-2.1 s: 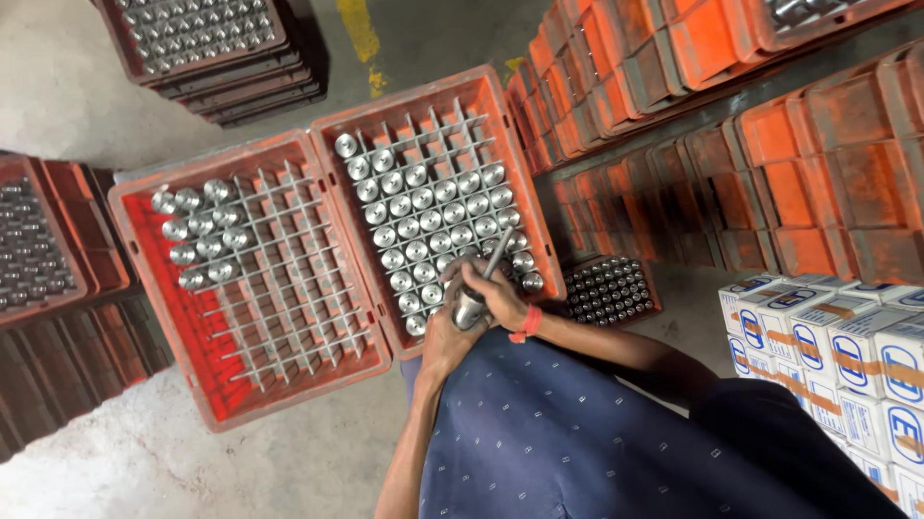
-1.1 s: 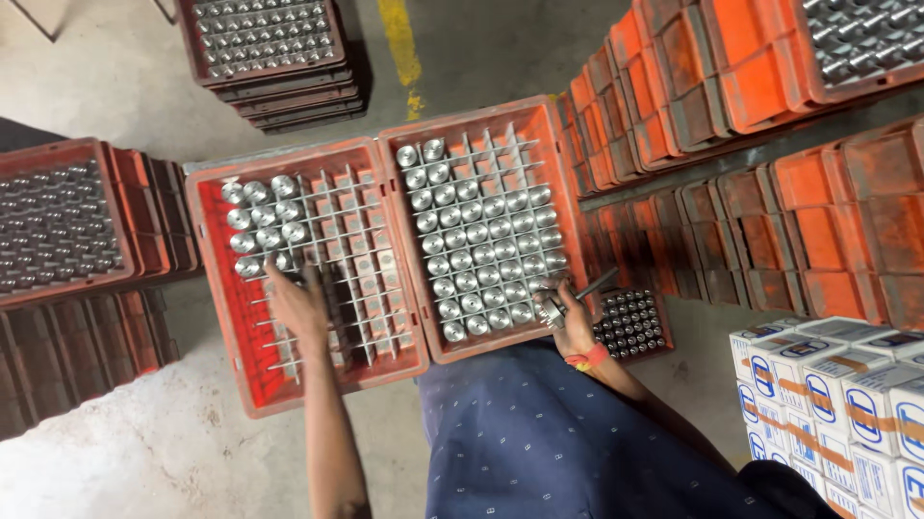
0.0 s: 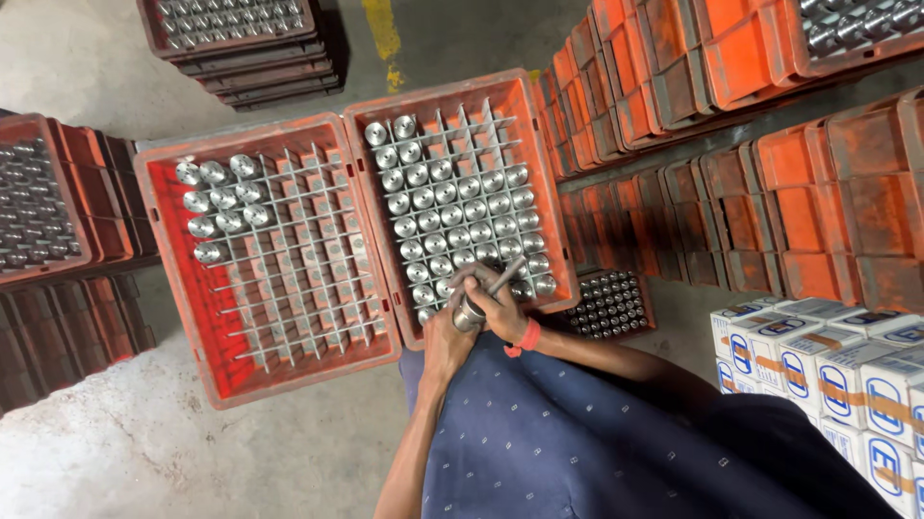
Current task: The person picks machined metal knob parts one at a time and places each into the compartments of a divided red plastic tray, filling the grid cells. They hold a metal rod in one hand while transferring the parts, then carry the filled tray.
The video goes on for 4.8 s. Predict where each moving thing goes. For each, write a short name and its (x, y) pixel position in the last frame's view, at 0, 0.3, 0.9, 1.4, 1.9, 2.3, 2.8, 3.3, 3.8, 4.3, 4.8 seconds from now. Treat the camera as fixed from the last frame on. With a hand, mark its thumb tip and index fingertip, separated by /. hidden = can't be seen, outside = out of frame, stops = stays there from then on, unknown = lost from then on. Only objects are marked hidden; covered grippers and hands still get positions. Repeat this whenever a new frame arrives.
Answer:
metal rod gauge tool: (494, 287) (525, 250) (581, 260) (560, 270) (534, 273) (502, 262) (570, 237) (586, 262) (558, 278) (515, 275) (512, 279)
machined metal knob: (468, 314) (477, 289) (433, 145) stops
machined metal knob: (206, 252) (206, 252) (206, 252) (214, 249) (265, 295) (472, 301) (452, 258) (428, 121) stops
machined metal knob: (257, 215) (257, 215) (257, 215) (257, 215) (257, 215) (257, 215) (257, 215) (257, 215) (259, 212) (362, 284) (485, 307)
left hand: (477, 319)/(467, 292) (480, 301)/(467, 278) (419, 161)/(417, 146) (239, 245)/(189, 238) (266, 306)/(260, 268) (490, 312)/(475, 297) (464, 272)/(449, 246) (406, 153)/(401, 140) (283, 206)/(237, 198) (385, 279)/(385, 276) (496, 324)/(484, 300)
right hand: (465, 277)/(454, 284) (508, 236)/(494, 242) (565, 241)/(551, 241) (541, 254)/(534, 256) (512, 258)/(501, 259) (480, 252)/(468, 258) (556, 218)/(539, 220) (575, 240)/(558, 241) (541, 256)/(528, 258) (496, 265)/(483, 266) (485, 273)/(471, 280)

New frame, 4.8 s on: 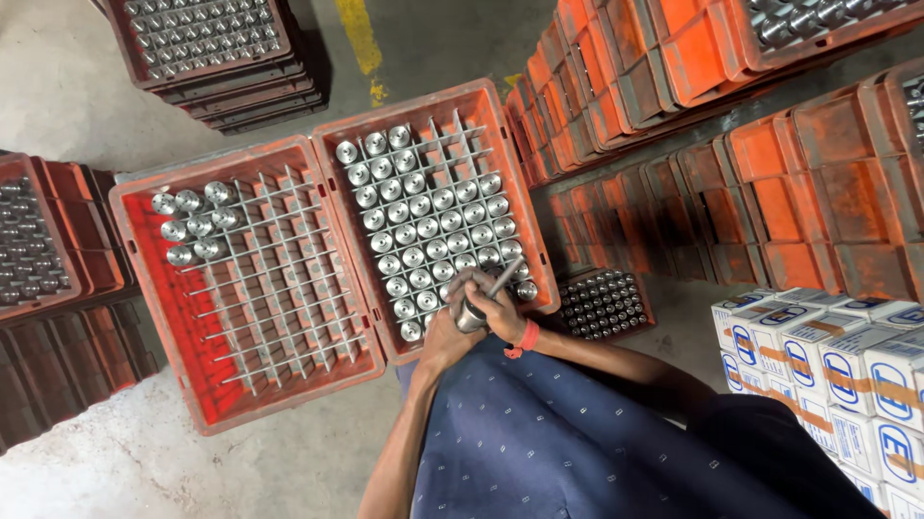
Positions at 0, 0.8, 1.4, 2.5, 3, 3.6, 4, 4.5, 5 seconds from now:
metal rod gauge tool: (495, 285) (552, 266) (528, 278) (533, 242) (565, 251) (540, 273) (512, 282) (489, 277) (578, 227)
machined metal knob: (471, 316) (436, 174) stops
machined metal knob: (208, 248) (208, 248) (209, 252) (474, 287) (458, 167) stops
machined metal knob: (179, 255) (179, 255) (179, 255) (179, 255) (179, 255) (183, 251) (201, 321) (461, 317) (462, 231)
left hand: (485, 331)/(472, 308) (396, 186)/(383, 162) (236, 255)/(196, 239) (493, 297)/(472, 276) (443, 180)/(433, 161) (214, 243)/(168, 238) (244, 310)/(218, 294) (476, 327)/(464, 311) (478, 230)/(456, 214)
right hand: (468, 281)/(454, 289) (539, 245)/(525, 247) (512, 265)/(498, 267) (517, 228)/(503, 233) (551, 229)/(534, 233) (524, 253)/(515, 254) (495, 267)/(484, 269) (471, 268)/(458, 275) (569, 205)/(547, 208)

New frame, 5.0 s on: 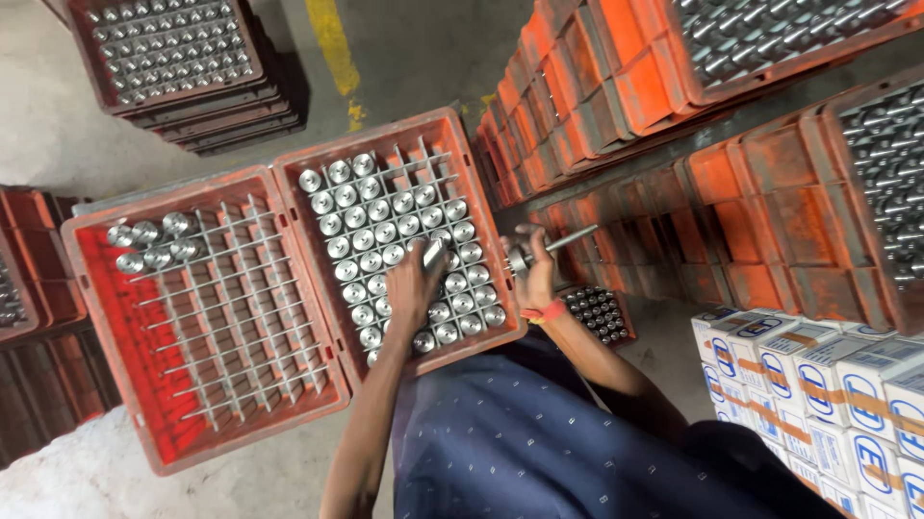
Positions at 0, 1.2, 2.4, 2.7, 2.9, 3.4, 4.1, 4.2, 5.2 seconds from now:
metal rod gauge tool: (549, 248) (521, 312) (473, 301) (544, 246) (547, 262) (535, 298) (515, 312) (483, 299) (552, 260)
machined metal knob: (432, 255) (448, 186) stops
machined metal knob: (183, 249) (167, 273) (447, 334) (404, 241) (393, 184) stops
machined metal knob: (175, 223) (175, 223) (175, 223) (175, 223) (175, 223) (175, 223) (218, 281) (327, 315) (399, 228)
left hand: (450, 253)/(428, 236) (207, 269)/(167, 262) (466, 348)/(452, 323) (421, 245)/(396, 226) (392, 208)/(388, 170) (239, 223)/(191, 206) (212, 298)/(213, 287) (350, 308)/(348, 308) (417, 235)/(393, 205)
right hand: (539, 227)/(518, 230) (506, 292)/(491, 295) (448, 295)/(438, 308) (534, 226)/(516, 228) (534, 240)/(518, 243) (520, 277)/(503, 280) (499, 293)/(488, 294) (465, 287)/(453, 292) (538, 239)/(523, 240)

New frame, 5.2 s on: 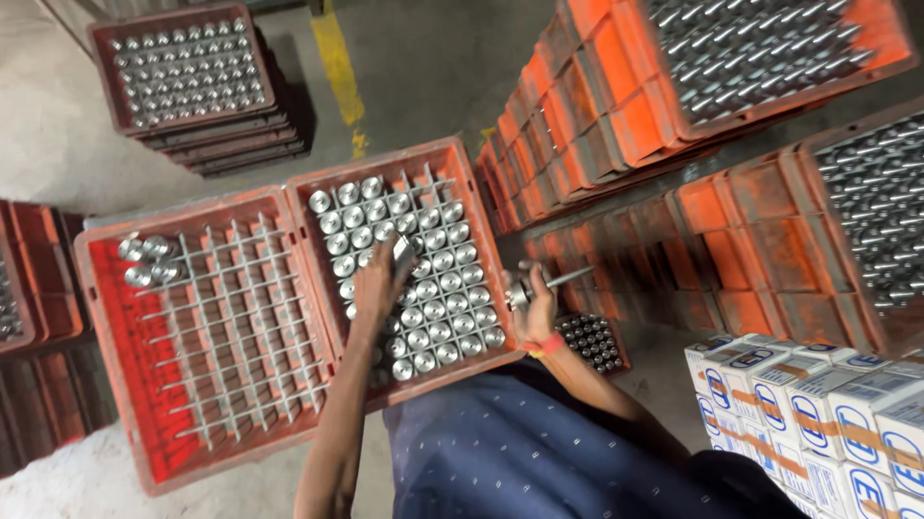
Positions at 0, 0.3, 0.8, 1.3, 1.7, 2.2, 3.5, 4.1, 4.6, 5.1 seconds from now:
metal rod gauge tool: (549, 285) (546, 305) (518, 311) (525, 320) (490, 334) (461, 326) (534, 325) (525, 335) (480, 326) (464, 343)
machined metal knob: (401, 251) (387, 192) (386, 195) (395, 181) stops
machined metal knob: (165, 270) (165, 270) (165, 270) (165, 270) (181, 267) (344, 351) (424, 196) stops
machined metal knob: (137, 275) (137, 275) (137, 275) (137, 275) (137, 275) (137, 275) (137, 275) (146, 274) (291, 351) (436, 372)
left hand: (418, 259)/(396, 229) (386, 214)/(387, 173) (377, 209)/(360, 196) (289, 242)/(267, 239) (211, 262)/(175, 249) (375, 346)/(371, 343) (392, 221)/(386, 210) (184, 256)/(136, 256) (319, 333)/(315, 337) (455, 384)/(446, 367)
right hand: (535, 265)/(521, 266) (532, 285)/(518, 286) (505, 290)/(489, 294) (522, 299)/(504, 301) (475, 324)/(463, 340) (442, 323)/(430, 327) (520, 308)/(508, 309) (508, 320)/(497, 320) (463, 322)/(452, 323) (434, 337)/(426, 346)

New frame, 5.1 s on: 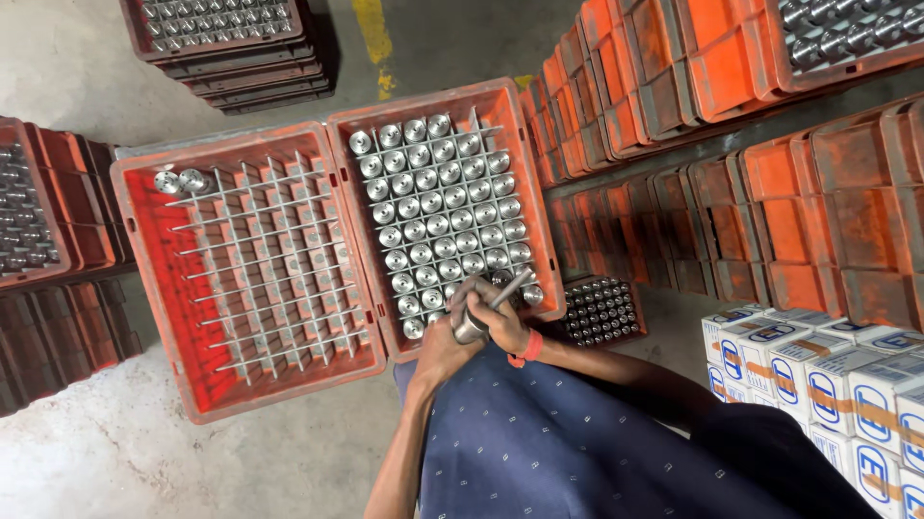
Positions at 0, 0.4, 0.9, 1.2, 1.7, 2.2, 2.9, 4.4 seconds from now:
metal rod gauge tool: (498, 298) (588, 246) (580, 263) (576, 280) (551, 294) (494, 270) (542, 246) (558, 303)
machined metal knob: (468, 326) (468, 220) (494, 135) stops
machined metal knob: (192, 180) (192, 180) (192, 180) (192, 180) (199, 180) (381, 285) (476, 279) (464, 117)
machined metal knob with white mark: (166, 182) (166, 182) (166, 182) (166, 182) (166, 182) (166, 182) (166, 182) (175, 272)
left hand: (483, 338)/(474, 321) (485, 232)/(461, 204) (396, 157)/(386, 144) (241, 187)/(185, 164) (229, 175)/(181, 164) (403, 282)/(399, 283) (484, 285)/(464, 263) (215, 265)/(187, 255)
right hand: (469, 291)/(459, 299) (571, 223)/(557, 225) (565, 244)/(552, 245) (563, 259)/(550, 259) (537, 274)/(523, 274) (475, 260)/(462, 264) (529, 229)/(515, 233) (542, 282)/(528, 280)

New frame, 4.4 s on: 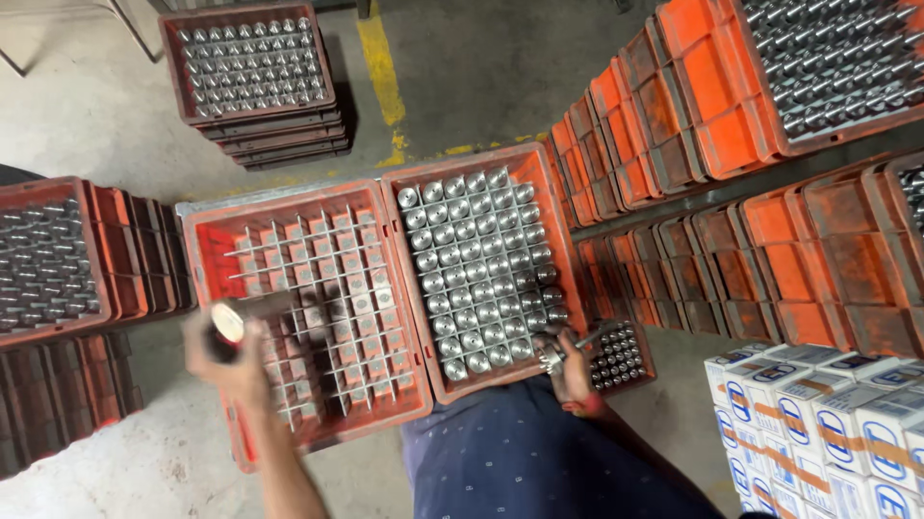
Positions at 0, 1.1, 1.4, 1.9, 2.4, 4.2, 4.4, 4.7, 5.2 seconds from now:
metal rod gauge tool: (577, 346) (610, 297) (638, 315) (598, 348) (478, 392) (618, 371) (626, 393) hidden hidden
red divided plastic tray: (485, 271) (485, 271) (485, 271) (467, 271) (450, 258) (525, 351) (536, 366) (544, 425) (647, 430)
machined metal knob: (432, 192) (432, 192) (432, 192) (432, 192) (409, 192) hidden hidden hidden hidden
machined metal knob: (455, 186) (455, 186) (455, 186) (455, 186) (435, 189) hidden hidden hidden hidden
machined metal knob with white mark: (231, 320) (480, 296) (478, 179) (482, 177) (475, 171) hidden hidden hidden hidden
left hand: (265, 314)/(238, 304) (492, 301)/(468, 283) (483, 190)/(473, 170) (484, 338)/(472, 330) (408, 407)/(412, 390) (420, 366)/(398, 371) (437, 422)/(419, 427) (483, 452)/(469, 459) (588, 431)/(575, 430)
right hand: (562, 326)/(547, 324) (597, 279)/(582, 281) (630, 291)/(613, 291) (576, 339)/(562, 362) (459, 376)/(452, 374) (593, 391)/(596, 389) (603, 414)/(603, 409) (646, 490)/(647, 494) (716, 425)/(717, 426)

